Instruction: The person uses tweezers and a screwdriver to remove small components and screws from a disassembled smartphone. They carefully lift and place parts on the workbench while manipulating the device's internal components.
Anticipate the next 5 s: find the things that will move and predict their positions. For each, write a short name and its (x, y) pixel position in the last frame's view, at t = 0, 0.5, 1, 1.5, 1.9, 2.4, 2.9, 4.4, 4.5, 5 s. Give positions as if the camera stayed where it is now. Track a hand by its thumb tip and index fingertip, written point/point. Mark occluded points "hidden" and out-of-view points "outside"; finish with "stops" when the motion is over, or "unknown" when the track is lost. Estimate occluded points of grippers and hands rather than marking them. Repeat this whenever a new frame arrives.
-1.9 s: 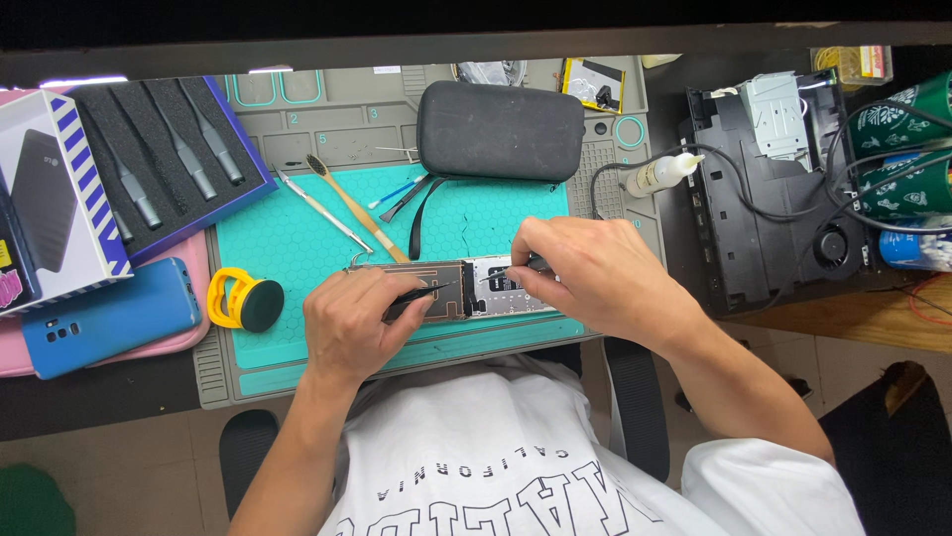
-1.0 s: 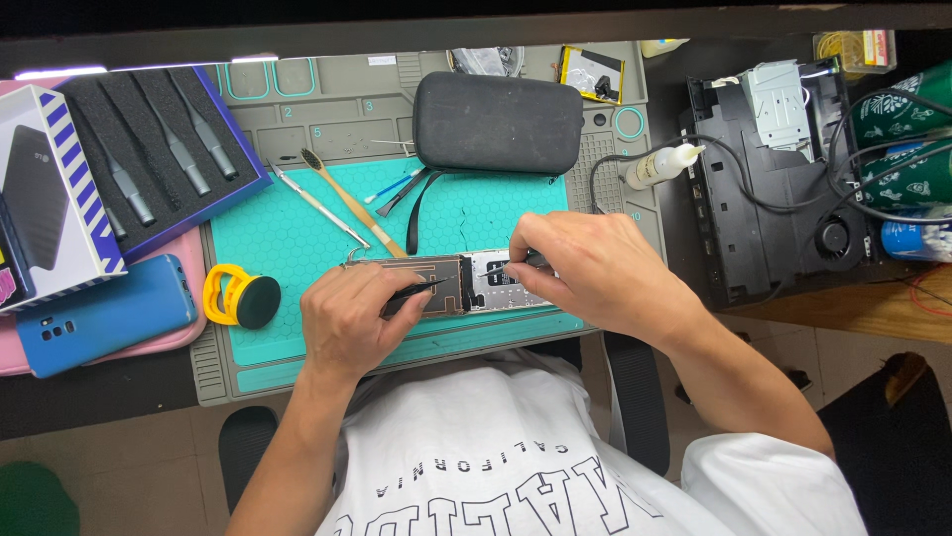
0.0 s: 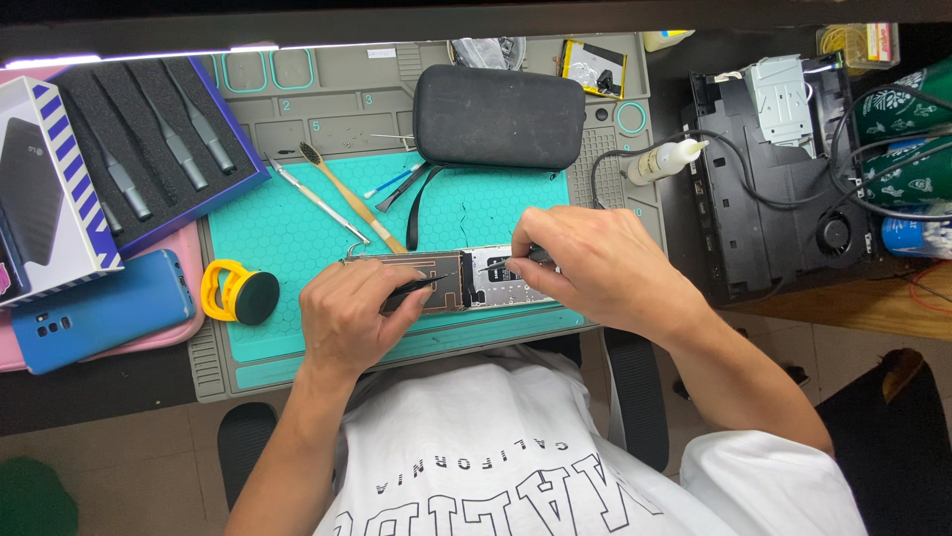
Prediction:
black tweezers: (411, 287) (375, 268) (422, 270) (438, 278) (437, 281) (434, 285) (432, 287) (309, 161) (328, 182) (424, 277)
gray precision screwdriver: (530, 256) (551, 242) (504, 266) (496, 276) (493, 275) (492, 276) (492, 277) (500, 213) (504, 214) (582, 233)
left hand: (434, 288)/(418, 279) (376, 270)/(393, 268) (423, 269)/(426, 240) (444, 278)/(445, 247) (444, 281)/(444, 251) (441, 284)/(441, 256) (439, 283)/(440, 258) (312, 162)/(312, 144) (335, 182)/(339, 166) (445, 303)/(438, 247)
right hand: (516, 260)/(529, 255) (574, 243)/(593, 237) (524, 281)/(503, 263) (514, 283)/(497, 273) (513, 283)/(496, 271) (512, 284)/(495, 272) (513, 285)/(495, 271) (497, 224)/(492, 203) (502, 222)/(496, 205) (567, 234)/(575, 225)

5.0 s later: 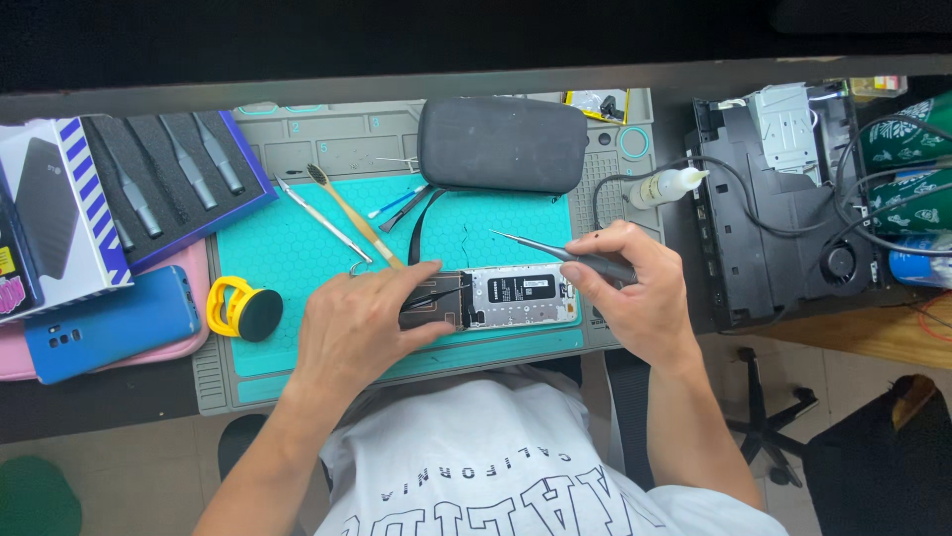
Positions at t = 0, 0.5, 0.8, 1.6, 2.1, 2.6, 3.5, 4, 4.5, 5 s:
black tweezers: (424, 298) (343, 307) (363, 309) (370, 323) (434, 314) (534, 307) (428, 312) (451, 310) (460, 318) (450, 314)
gray precision screwdriver: (580, 259) (593, 262) (582, 279) (568, 289) (565, 299) (583, 300) (592, 287) (598, 288) (543, 298) (515, 301)
disassembled white smartphone: (461, 299) (458, 303) (457, 302) (455, 305) (481, 301) (532, 301) (519, 298) (518, 298) (495, 308) (485, 312)
left hand: (444, 324)/(438, 269) (373, 308)/(362, 293) (383, 344)/(374, 279) (385, 349)/(386, 279) (470, 364)/(459, 258) (553, 358)/(559, 241) (451, 322)/(434, 253) (457, 342)/(466, 259) (512, 354)/(489, 260) (505, 355)/(485, 256)
right hand: (566, 260)/(573, 251) (584, 270)/(573, 252) (564, 283)/(558, 273) (549, 297)/(556, 292) (541, 307)/(549, 306) (575, 322)/(559, 307) (575, 293)/(588, 312) (576, 291)/(582, 306) (518, 304)/(532, 314) (497, 315)/(499, 311)

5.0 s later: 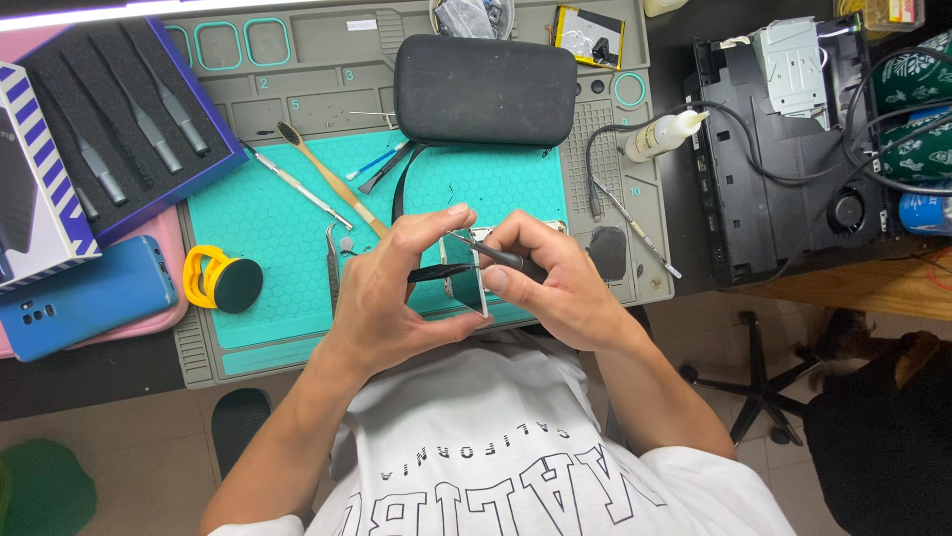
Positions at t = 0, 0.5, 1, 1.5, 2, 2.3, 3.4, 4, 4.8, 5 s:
black tweezers: (434, 272) (384, 262) (436, 268) (437, 269) (437, 271) (429, 270) (433, 277) (415, 259) (387, 275) (427, 279)
gray precision screwdriver: (503, 258) (573, 238) (586, 238) (591, 229) (541, 210) (517, 224) (581, 242) (580, 244) (613, 245) (607, 242)
disassembled white smartphone: (473, 271) (505, 258) (511, 257) (515, 256) (501, 256) (484, 262) (506, 257) (506, 253) (519, 255) (518, 252)
left hand: (494, 315)/(468, 208) (438, 272)/(410, 205) (452, 303)/(450, 210) (454, 305)/(455, 215) (450, 299)/(457, 217) (474, 307)/(450, 212) (482, 304)/(448, 205) (457, 268)/(425, 194) (414, 251)/(435, 238) (470, 263)/(478, 231)
right hand: (484, 272)/(487, 269) (548, 250)/(555, 252) (565, 243)/(571, 250) (572, 239)/(576, 238) (557, 232)/(545, 213) (531, 245)/(515, 220) (551, 247)/(541, 248) (555, 256)/(558, 235) (581, 257)/(588, 235) (574, 252)/(583, 226)

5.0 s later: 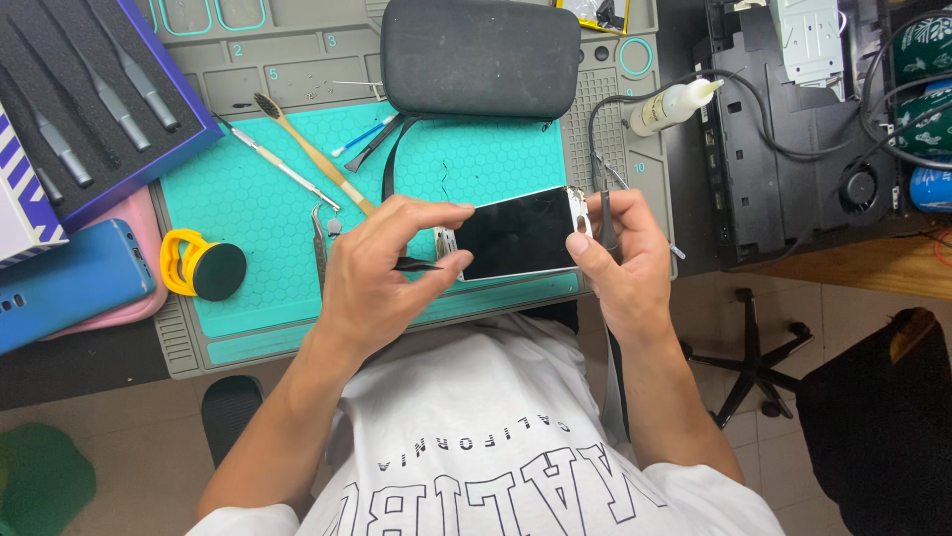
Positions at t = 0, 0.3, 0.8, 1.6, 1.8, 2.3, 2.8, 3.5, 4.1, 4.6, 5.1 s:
black tweezers: (416, 265) (424, 264) (400, 284) (406, 269) (406, 254) (390, 253) (355, 259) (307, 268) (301, 258) (285, 267) (296, 279)
gray precision screwdriver: (607, 223) (577, 216) (533, 241) (581, 217) (585, 221) (583, 226) (571, 230) (555, 244) (558, 237) (549, 239) (551, 237)
disassembled white smartphone: (513, 235) (498, 235) (477, 250) (490, 242) (490, 242) (475, 242) (455, 248) (440, 247) (433, 247) stops
left hand: (462, 247)/(470, 214) (467, 259)/(475, 211) (476, 313)/(442, 205) (478, 299)/(451, 194) (478, 298)/(456, 200) (461, 298)/(426, 199) (423, 306)/(380, 197) (379, 281)/(320, 190) (348, 264)/(305, 205) (314, 271)/(277, 219) (351, 284)/(303, 201)
right hand: (573, 234)/(582, 207) (545, 234)/(554, 196) (509, 265)/(497, 236) (563, 234)/(553, 210) (568, 235)/(557, 214) (565, 236)/(555, 220) (563, 243)/(565, 219) (557, 260)/(560, 239) (556, 250)/(566, 230) (547, 250)/(556, 233) (543, 247)/(553, 231)

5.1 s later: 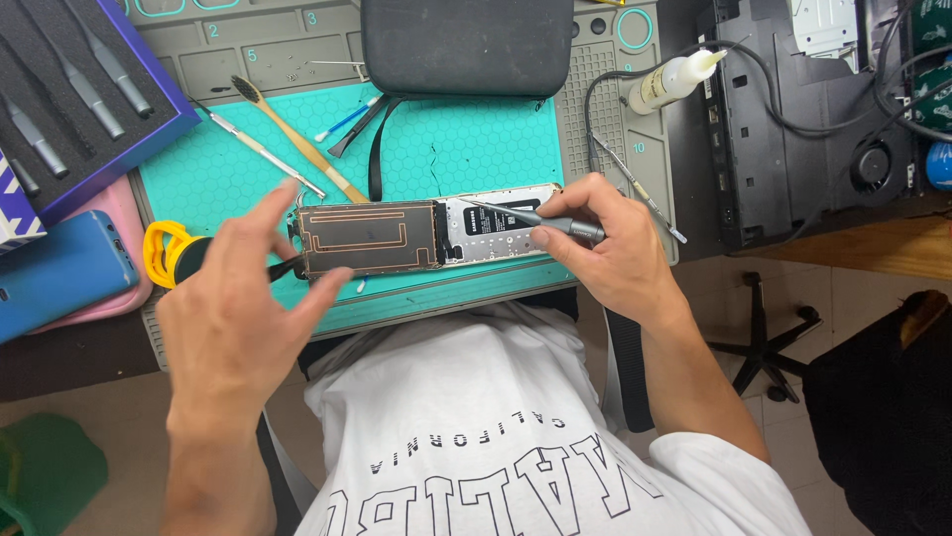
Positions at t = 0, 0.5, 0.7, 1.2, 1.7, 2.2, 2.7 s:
gray precision screwdriver: (547, 222) (528, 243) (503, 248) (496, 245) (475, 256) hidden hidden
left hand: (341, 272)/(287, 186) (399, 278)/(387, 181) (397, 276)/(387, 183) (391, 275)/(382, 184) (395, 277)/(385, 186) (447, 285)/(456, 190) (445, 284)/(457, 191)
right hand: (540, 232)/(550, 215) (523, 246)/(533, 238) (504, 245)/(522, 238) (492, 244)/(513, 236) (479, 248)/(501, 244) (443, 268)/(472, 273) (453, 260)/(463, 259)

